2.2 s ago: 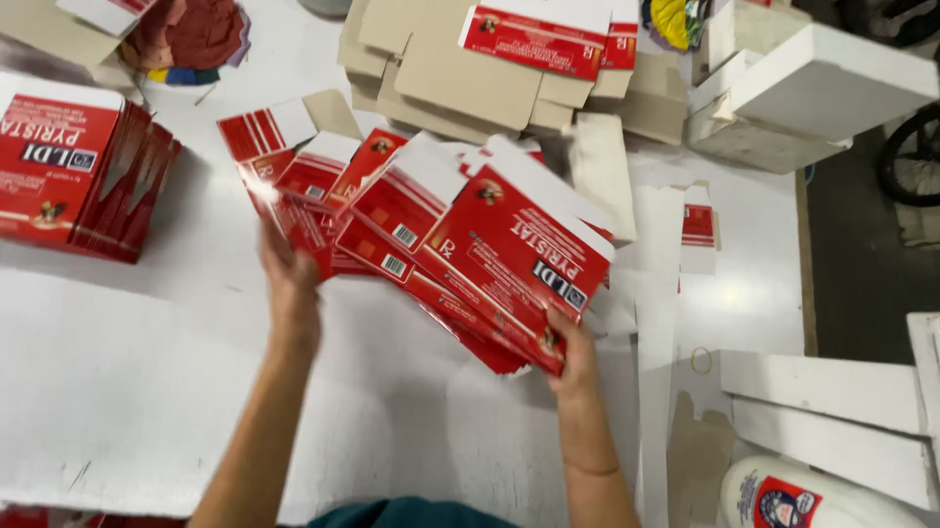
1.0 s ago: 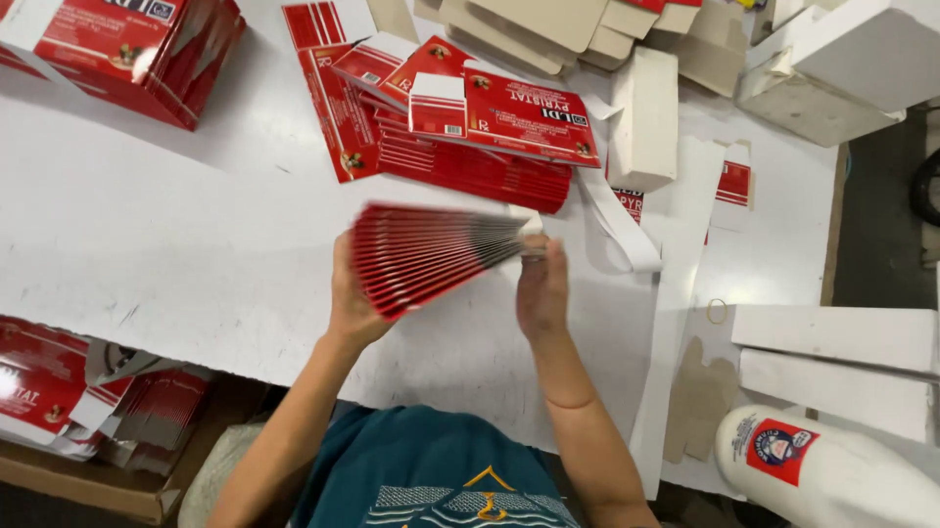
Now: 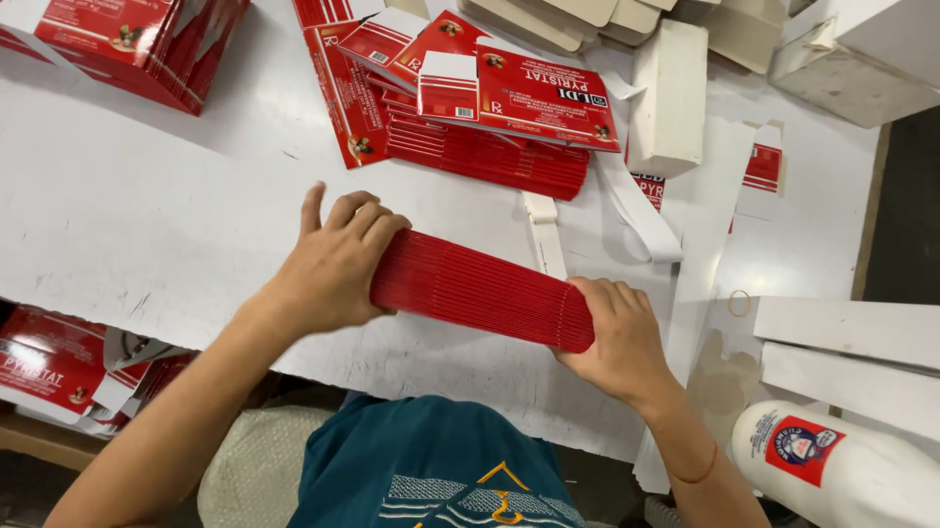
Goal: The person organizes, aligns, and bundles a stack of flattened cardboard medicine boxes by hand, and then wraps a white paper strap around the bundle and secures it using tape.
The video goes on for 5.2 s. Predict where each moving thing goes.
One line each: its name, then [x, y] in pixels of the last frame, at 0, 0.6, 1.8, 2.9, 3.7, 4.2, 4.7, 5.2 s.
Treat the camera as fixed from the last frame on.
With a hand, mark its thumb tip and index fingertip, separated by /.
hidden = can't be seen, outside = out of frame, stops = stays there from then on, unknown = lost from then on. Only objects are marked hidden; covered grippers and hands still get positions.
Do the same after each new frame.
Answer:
stack of flattened red medicine boxes: [470, 287] [459, 289] [461, 300] [558, 256] [583, 245] [587, 242] [584, 241] [562, 254]
left hand: [393, 314]/[407, 220] [490, 334]/[516, 267] [387, 226]/[412, 220] [545, 317]/[498, 262] [572, 264]/[572, 226] [589, 284]/[575, 218] [590, 293]/[565, 231] [407, 203]/[434, 148]
right hand: [547, 345]/[572, 279] [558, 350]/[569, 281] [559, 343]/[570, 285] [584, 247]/[582, 181] [581, 236]/[579, 179] [584, 231]/[578, 176] [586, 222]/[579, 171] [596, 235]/[583, 179]

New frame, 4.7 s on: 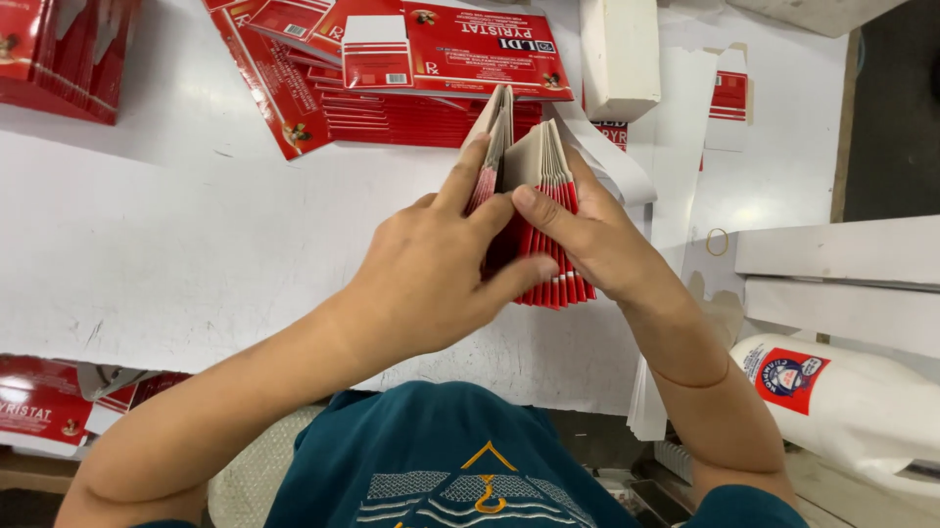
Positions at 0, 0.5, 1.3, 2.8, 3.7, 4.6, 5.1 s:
stack of flattened red medicine boxes: [529, 208] [516, 223] [486, 246] [600, 289] [580, 276] [401, 244] [379, 297]
batch of flattened red medicine boxes: hidden [378, 193] [144, 221] stops
stack of flattened red medicine boxes: [441, 81] [441, 81] [441, 81] [431, 49] [437, 46] hidden hidden
left hand: [539, 266]/[508, 200] [330, 193]/[349, 127] [180, 59]/[164, 44] [344, 70]/outside [366, 26]/[345, 22] [419, 386]/[304, 273] [356, 364]/[277, 239]
right hand: [525, 188]/[519, 130] [547, 198]/[529, 136] [532, 243]/[540, 192] [672, 302]/[675, 284] [648, 288]/[647, 265] [465, 203]/[491, 132] [460, 250]/[452, 201]

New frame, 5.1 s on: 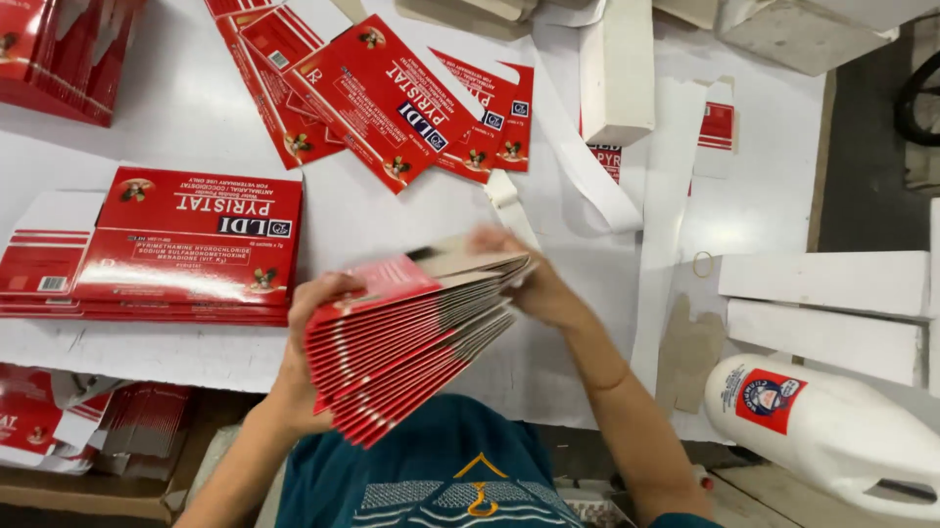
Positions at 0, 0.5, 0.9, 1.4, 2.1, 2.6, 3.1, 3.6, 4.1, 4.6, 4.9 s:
stack of flattened red medicine boxes: [411, 334] [385, 326] [477, 277] [573, 280] [578, 270] [580, 271] [578, 266] [565, 274] [544, 276] [543, 298] [529, 281]
batch of flattened red medicine boxes: hidden hidden hidden hidden hidden hidden hidden [457, 256] [267, 172] [138, 266] [150, 229]
left hand: [395, 405]/[326, 282] [381, 373]/[333, 277] [500, 331]/[407, 277] [559, 296]/[520, 259] [569, 306]/[573, 244] [590, 319]/[574, 240] [582, 325]/[574, 244] [506, 329]/[465, 252] [210, 226]/[155, 115] [218, 233]/[231, 164] [554, 327]/[534, 260]
right hand: [483, 285]/[474, 237] [558, 266]/[473, 273] [599, 200]/[582, 197] [581, 277]/[609, 197] [586, 277]/[608, 196] [580, 281]/[606, 197] [577, 278]/[601, 196] [584, 274]/[596, 203] [603, 273]/[620, 206] [594, 297]/[624, 225] [561, 293]/[588, 217]

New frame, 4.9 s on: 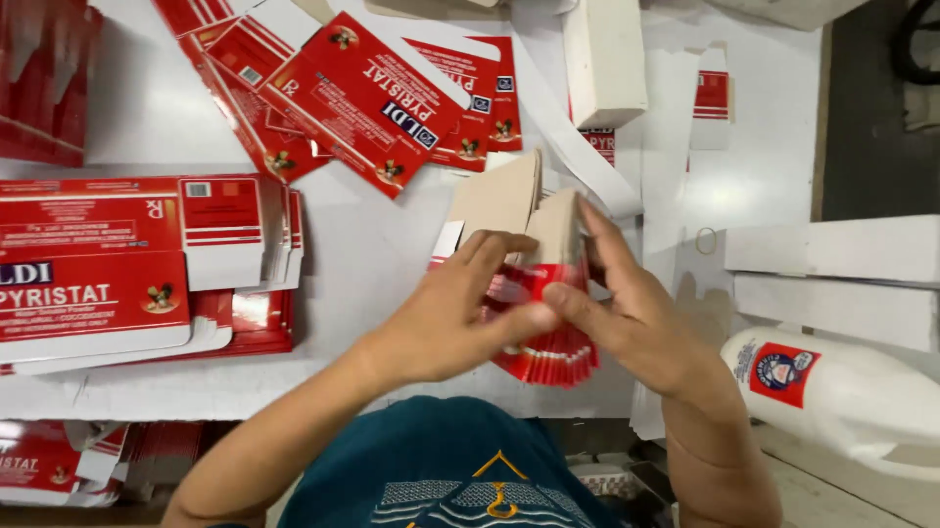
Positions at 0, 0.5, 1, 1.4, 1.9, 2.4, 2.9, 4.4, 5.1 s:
stack of flattened red medicine boxes: [521, 271] [556, 272] [562, 264] [567, 262] [555, 255] [582, 240] [605, 233] hidden hidden
batch of flattened red medicine boxes: hidden hidden hidden hidden hidden [423, 228] [126, 257] [66, 198] [66, 198]
small bunch of flattened red medicine boxes: [367, 103] [367, 103] [367, 103] [367, 103] [367, 103] [367, 103] [367, 103] [454, 116] [472, 160]
unfolded red carton blank: [228, 88] [228, 88] [228, 88] [228, 88] [228, 88] [228, 88] [228, 88] outside hidden
left hand: [549, 320]/[527, 248] [556, 302]/[546, 191] [549, 308]/[563, 217] [590, 333]/[563, 251] [608, 343]/[574, 240] [374, 237]/[362, 110] outside outside [358, 139]/[273, 9]
right hand: [556, 282]/[582, 198] [578, 274]/[568, 203] [584, 270]/[573, 203] [591, 267]/[576, 201] [593, 264]/[572, 207] [638, 270]/[627, 236] [722, 221]/[704, 198] [532, 165]/[550, 129] [574, 210]/[583, 190]

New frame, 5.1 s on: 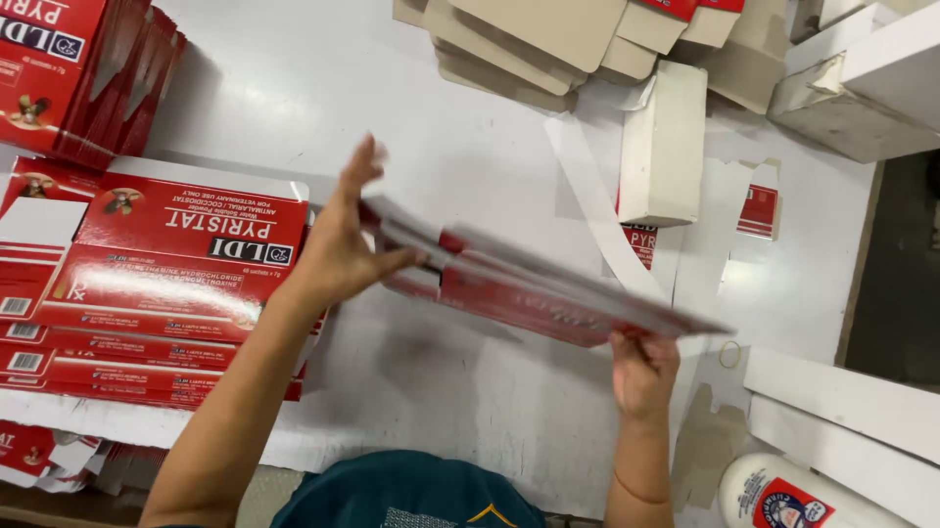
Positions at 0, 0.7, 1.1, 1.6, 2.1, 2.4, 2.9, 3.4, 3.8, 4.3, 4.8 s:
small bunch of flattened red medicine boxes: [529, 290] [548, 274] [498, 179] [414, 112] [414, 112] [414, 112] hidden hidden hidden hidden hidden
left hand: [423, 264]/[364, 135] [417, 293]/[367, 246] [225, 510]/[171, 500] outside outside outside outside outside outside outside outside
right hand: [615, 338]/[627, 322] [592, 319]/[605, 295] [531, 223]/[546, 210] [399, 318]/[410, 284] outside outside [275, 439]/[266, 424] [219, 413]/[206, 402] [222, 398]/[219, 397] [34, 485]/[30, 479] outside

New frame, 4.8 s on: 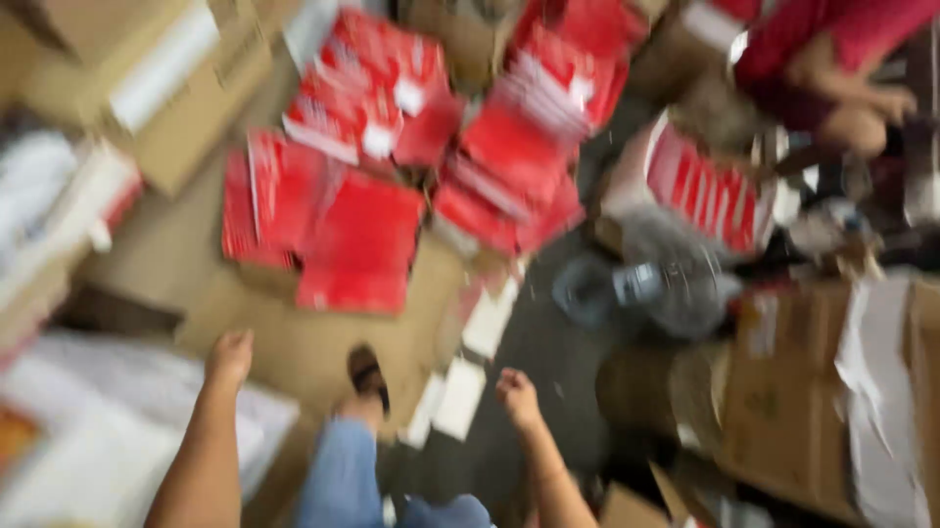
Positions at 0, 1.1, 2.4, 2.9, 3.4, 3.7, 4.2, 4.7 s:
cardboard box full of flattened red cartons: [323, 223] [323, 223] [379, 265] [405, 268] [401, 260] [398, 275] [418, 281] [457, 265]
left hand: [252, 325]/[245, 327] [223, 262]/[206, 280] unknown
right hand: [499, 377]/[501, 366] [467, 336]/[472, 329] [483, 331]/[466, 330] [516, 317]/[502, 316] [496, 322]/[493, 308] [496, 331]/[493, 325] [530, 321]/[530, 310] [581, 341]/[583, 322]

